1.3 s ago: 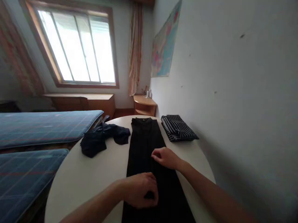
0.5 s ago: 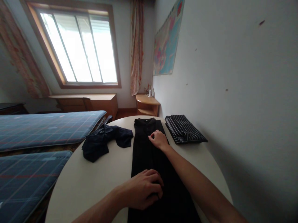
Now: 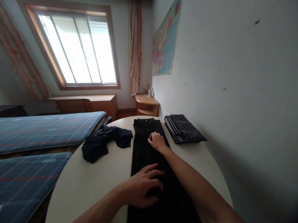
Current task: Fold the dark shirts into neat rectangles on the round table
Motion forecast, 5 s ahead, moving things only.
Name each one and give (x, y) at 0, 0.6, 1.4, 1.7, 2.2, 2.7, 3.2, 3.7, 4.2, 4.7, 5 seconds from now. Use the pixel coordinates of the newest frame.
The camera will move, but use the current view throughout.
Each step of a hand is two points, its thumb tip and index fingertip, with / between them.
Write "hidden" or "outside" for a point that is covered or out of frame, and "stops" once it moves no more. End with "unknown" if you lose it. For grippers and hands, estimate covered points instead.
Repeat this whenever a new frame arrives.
black collared shirt: (153, 161) (153, 161) (153, 161) (151, 157) (150, 155) (150, 155) (150, 155) (150, 156) (150, 154) (151, 153) (151, 152)
left hand: (154, 203)/(164, 192) (155, 203)/(161, 178) (133, 126)/(135, 121) (134, 125)/(136, 123) (134, 126)/(136, 124) (134, 124)/(135, 121) (134, 124)/(135, 124) (135, 122)/(136, 121) (140, 126)/(141, 122) (153, 135)/(150, 129) (153, 135)/(151, 129)
right hand: (149, 139)/(150, 139) (150, 147)/(151, 143) (146, 135)/(150, 139) (144, 129)/(146, 132) (139, 124)/(140, 127) (139, 123)/(137, 121) (140, 125)/(140, 122) (133, 141)/(134, 135) (151, 131)/(151, 129) (159, 126)/(160, 125) (155, 127)/(157, 125)

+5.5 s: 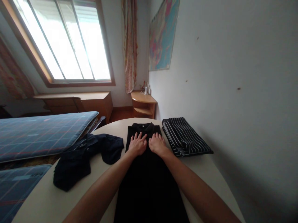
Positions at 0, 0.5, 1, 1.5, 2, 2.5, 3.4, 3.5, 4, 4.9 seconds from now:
black collared shirt: (146, 166) (146, 166) (148, 170) (147, 185) (147, 180) (146, 180) (145, 174) (146, 174) (146, 178) (146, 180)
left hand: (146, 141)/(147, 135) (142, 133)/(143, 130) (140, 182)/(141, 164) outside/(146, 195) (140, 221)/(143, 192) outside outside/(143, 222) outside/(135, 218) (125, 194)/(131, 186) (126, 196)/(128, 187)
right hand: (150, 138)/(155, 134) (145, 149)/(153, 140) (144, 150)/(145, 141) (144, 191)/(142, 171) (146, 189)/(143, 168) (152, 209)/(153, 200) outside outside (162, 204)/(158, 202) (162, 196)/(157, 191)

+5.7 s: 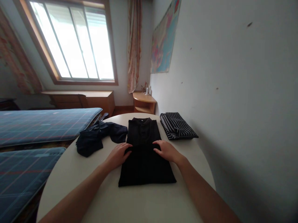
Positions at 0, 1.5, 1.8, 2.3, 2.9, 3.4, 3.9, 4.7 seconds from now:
black collared shirt: (145, 154) (145, 171) (145, 168) (146, 178) (147, 177) (147, 176) (147, 176) (149, 173)
left hand: (130, 152)/(133, 147) (128, 149)/(130, 147) (129, 147)/(131, 145) (129, 153)/(131, 151) (129, 151)/(132, 148) (130, 135)/(130, 134) (130, 138)/(131, 137) (150, 163)/(150, 149)
right hand: (155, 149)/(153, 144) (159, 151)/(157, 149) (156, 147)/(153, 144) (161, 154)/(157, 152) (159, 150)/(157, 148) (160, 136)/(158, 135) (157, 138)/(155, 136) (147, 139)/(145, 137)

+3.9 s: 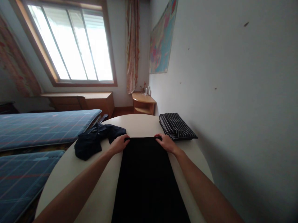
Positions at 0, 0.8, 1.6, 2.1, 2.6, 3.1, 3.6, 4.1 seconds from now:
black collared shirt: (146, 178) (148, 175) (141, 171) (143, 169) (143, 168) (144, 170) (146, 169) (147, 168)
left hand: (129, 140)/(130, 139) (149, 165)/(149, 151) (155, 179)/(151, 158) (147, 163)/(143, 149) (149, 174)/(150, 155) (154, 190)/(157, 165) (151, 174)/(152, 157) (144, 157)/(142, 147)
right hand: (156, 139)/(154, 137) (146, 141)/(144, 138) (159, 148)/(165, 151) (160, 147)/(166, 146) (161, 143)/(158, 137) (162, 144)/(159, 139) (163, 142)/(160, 138) (164, 142)/(161, 137)

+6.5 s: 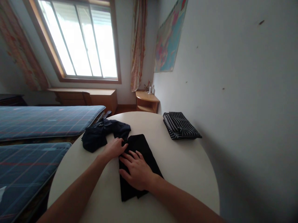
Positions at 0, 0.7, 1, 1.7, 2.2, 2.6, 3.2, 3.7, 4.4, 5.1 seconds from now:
black collared shirt: (139, 166) (141, 165) (146, 161) (160, 152) (165, 134) (172, 113) (181, 122) stops
navy blue shirt: (103, 131) (103, 131) (103, 131) (103, 131) (103, 131) (103, 131) (103, 131) (103, 131) (107, 130) (148, 145)
left hand: (127, 144)/(124, 144) (127, 142)/(126, 140) (131, 145)/(130, 137) (149, 158)/(149, 145) (144, 153)/(143, 144) (144, 154)/(143, 144) (144, 154)/(144, 144) (144, 154)/(144, 144) (105, 135)/(100, 128) (137, 147)/(133, 132)
right hand: (119, 171)/(118, 158) (147, 148)/(152, 151) (151, 145)/(155, 147) (161, 141)/(161, 136) (162, 125)/(161, 116) (170, 104)/(170, 97) (184, 118)/(186, 117) (176, 120)/(178, 118) (158, 138)/(156, 135) (155, 143)/(157, 135)

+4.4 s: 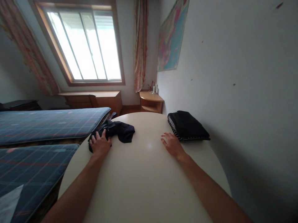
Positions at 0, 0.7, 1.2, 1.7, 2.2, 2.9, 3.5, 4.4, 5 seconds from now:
navy blue shirt: (111, 131) (152, 146) (151, 145) (151, 160) (146, 151) (143, 148) (143, 143) stops
left hand: (109, 136)/(104, 129) (141, 149)/(136, 133) (135, 137)/(131, 127) (133, 143)/(134, 138) (129, 142)/(123, 134) (133, 142)/(134, 137) (118, 138)/(119, 134) (126, 144)/(126, 139) (120, 141)/(121, 136)
right hand: (162, 139)/(161, 136) (159, 145)/(161, 136) (166, 132)/(165, 126) (161, 149)/(161, 149) (160, 145)/(160, 137) (161, 141)/(159, 136) (165, 141)/(162, 137) (159, 145)/(160, 142) (166, 140)/(163, 139)

